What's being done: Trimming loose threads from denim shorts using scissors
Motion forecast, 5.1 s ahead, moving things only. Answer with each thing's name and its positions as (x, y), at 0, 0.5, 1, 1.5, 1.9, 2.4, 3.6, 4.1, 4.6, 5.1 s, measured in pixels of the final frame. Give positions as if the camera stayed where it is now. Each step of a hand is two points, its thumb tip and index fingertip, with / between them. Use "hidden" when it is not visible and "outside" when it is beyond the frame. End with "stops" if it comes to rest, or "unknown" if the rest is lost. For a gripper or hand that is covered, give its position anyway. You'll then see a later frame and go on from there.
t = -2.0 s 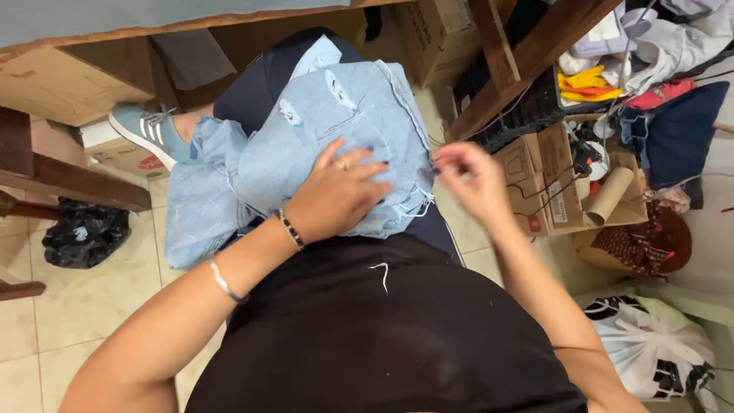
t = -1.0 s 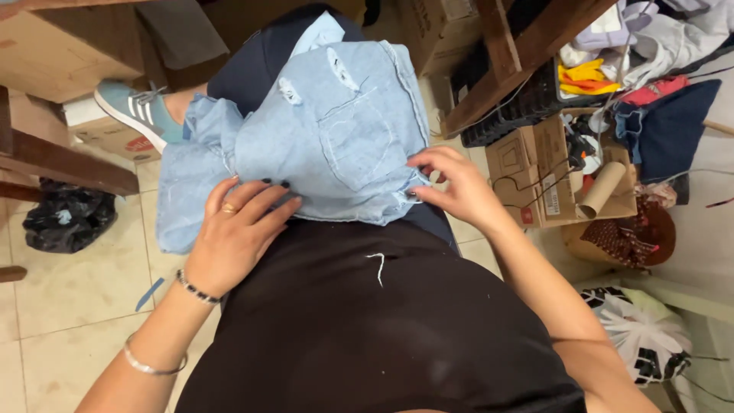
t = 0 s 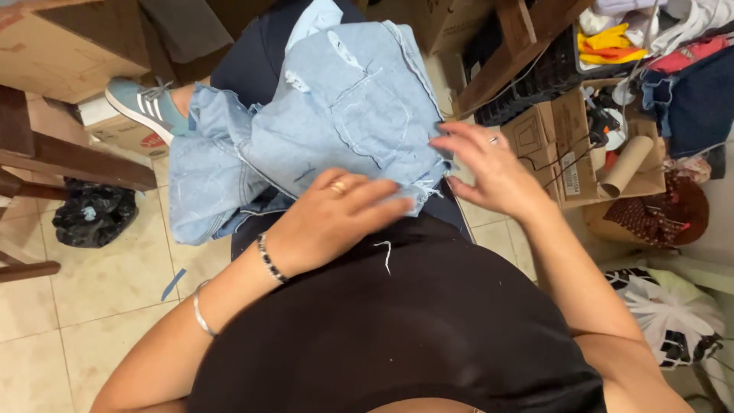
light blue denim shorts: (327, 126) (323, 100) (420, 184) (355, 150) (346, 154) (316, 174) (324, 234) (338, 183) (341, 171) (352, 177)
left hand: (384, 214)/(402, 205) (336, 176)/(342, 168) (364, 256)/(350, 280) (309, 141)/(308, 129) (298, 152)/(295, 148) (305, 296)/(288, 293) (235, 380)/(208, 392) (301, 179)/(272, 131) (375, 74)/(350, 95) (352, 130)/(337, 159)
right hand: (449, 180)/(432, 141) (461, 86)/(448, 55) (723, 128)/(681, 101) (400, 64)/(397, 42) (404, 89)/(413, 80) (500, 127)/(484, 137) (546, 262)/(531, 256) (432, 77)/(429, 73) outside outside

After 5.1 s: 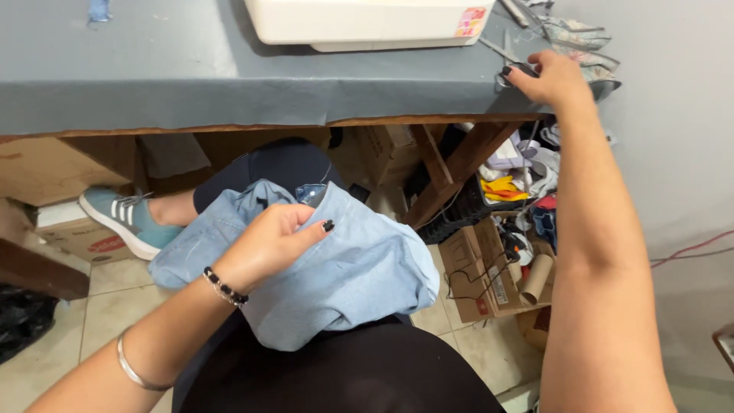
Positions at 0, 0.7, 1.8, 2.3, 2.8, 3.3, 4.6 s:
light blue denim shorts: (327, 262) (299, 276) (300, 281) (299, 283) (299, 283) (290, 282) (286, 284)
silver metal scissors: (512, 57) (542, 69) (405, 264) (402, 268) (404, 267) (429, 251) (394, 276)
left hand: (329, 226)/(316, 247) (321, 246)/(310, 251) (329, 234)/(326, 246) (330, 235)/(330, 245) (331, 237)/(329, 249) (321, 236)/(319, 247) (326, 239)/(335, 246)
right hand: (511, 73)/(531, 61) (537, 108)/(544, 91) (454, 301)/(419, 301) (455, 301)/(419, 305) (456, 303)/(420, 303) (463, 308)/(442, 294) (455, 325)/(413, 315)

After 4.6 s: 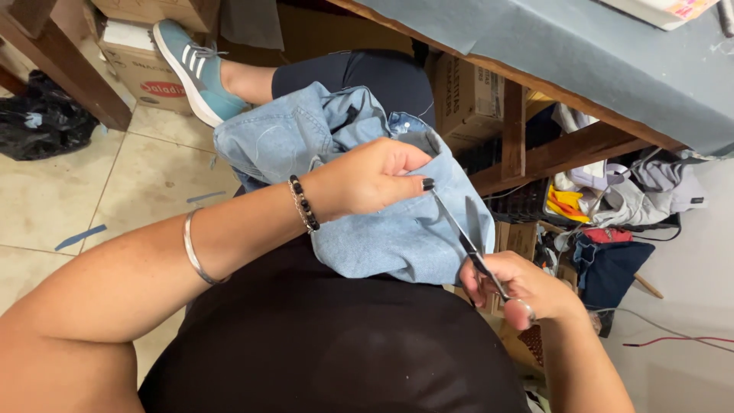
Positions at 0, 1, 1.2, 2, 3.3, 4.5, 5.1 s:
light blue denim shorts: (373, 215) (371, 210) (369, 213) (374, 199) (402, 189) (388, 194) (409, 201)
silver metal scissors: (473, 252) (530, 198) (549, 193) (491, 213) (599, 162) hidden (731, 48)
left hand: (436, 186)/(442, 199) (439, 181)/(460, 168) (428, 188)/(455, 143) (451, 158)/(451, 160) (402, 112)/(400, 114) (352, 200)/(344, 180) (366, 205)/(367, 170)
right hand: (532, 332)/(469, 296) (456, 196)/(481, 211) (466, 197)/(495, 210) (479, 262)/(521, 243) (567, 214)/(578, 202) (472, 179)/(465, 161) (537, 210)/(525, 183)

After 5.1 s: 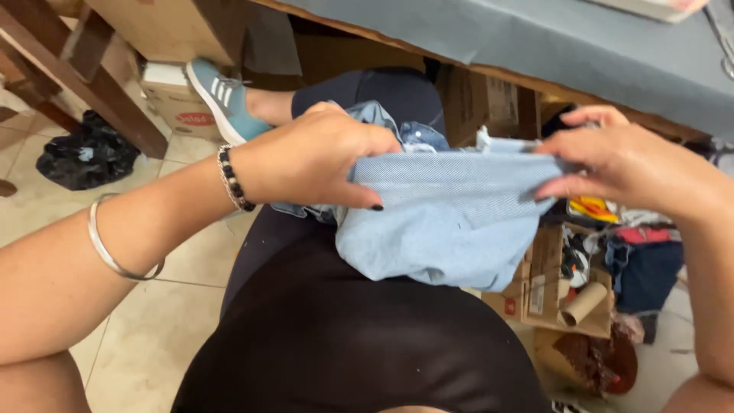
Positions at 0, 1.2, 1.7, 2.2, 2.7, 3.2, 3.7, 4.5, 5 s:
light blue denim shorts: (419, 201) (404, 195) (392, 192) (393, 190) (376, 194) (373, 194) stops
silver metal scissors: (723, 32) hidden hidden (701, 157) (457, 179) (448, 206) (452, 200) stops
left hand: (377, 206)/(376, 173) (425, 181)/(411, 181) (401, 218)/(417, 174) (428, 173)/(420, 170) (413, 171)/(422, 166) (414, 175)/(421, 164) stops

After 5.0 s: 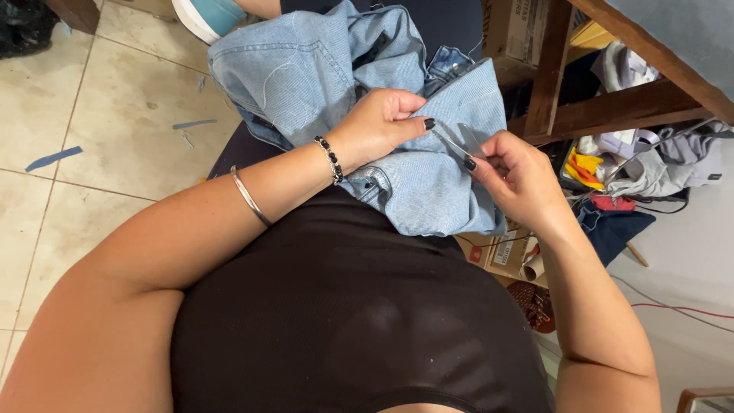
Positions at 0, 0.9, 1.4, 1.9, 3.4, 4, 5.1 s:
light blue denim shorts: (378, 138) (377, 136) (385, 132) (412, 110) (395, 112) (400, 103) (400, 114)
silver metal scissors: (473, 158) (467, 161) (520, 116) (572, 73) (493, 145) (493, 141) (533, 107)
left hand: (435, 127)/(446, 113) (435, 126)/(444, 112) (425, 139)/(432, 112) (446, 150)/(447, 108) (437, 128)/(449, 110) (430, 134)/(437, 118) (441, 132)/(442, 130)
right hand: (473, 160)/(480, 159) (469, 161)/(476, 160) (512, 125)/(522, 120) (537, 98)/(554, 97) (475, 141)/(481, 145) (475, 140)/(477, 143) (514, 108)/(510, 112)

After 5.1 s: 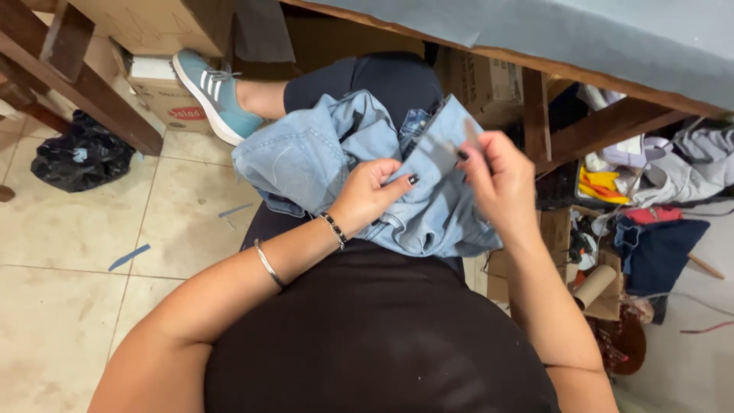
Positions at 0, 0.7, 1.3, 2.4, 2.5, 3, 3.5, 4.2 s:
silver metal scissors: (477, 147) (468, 171) (592, 143) (472, 107) (449, 146) (437, 181) (433, 178) (425, 192)
left hand: (414, 180)/(416, 178) (410, 177)/(415, 172) (416, 183)/(422, 173) (398, 178)/(380, 190) (400, 168)/(386, 179) (392, 171)/(400, 171) (389, 171)/(398, 175) (384, 209)/(393, 173)
right hand: (462, 150)/(461, 154) (443, 163)/(441, 159) (566, 149)/(570, 131) (464, 110)/(474, 116) (449, 149)/(449, 149) (426, 180)/(431, 181) (421, 177)/(428, 178) (413, 193)/(418, 189)

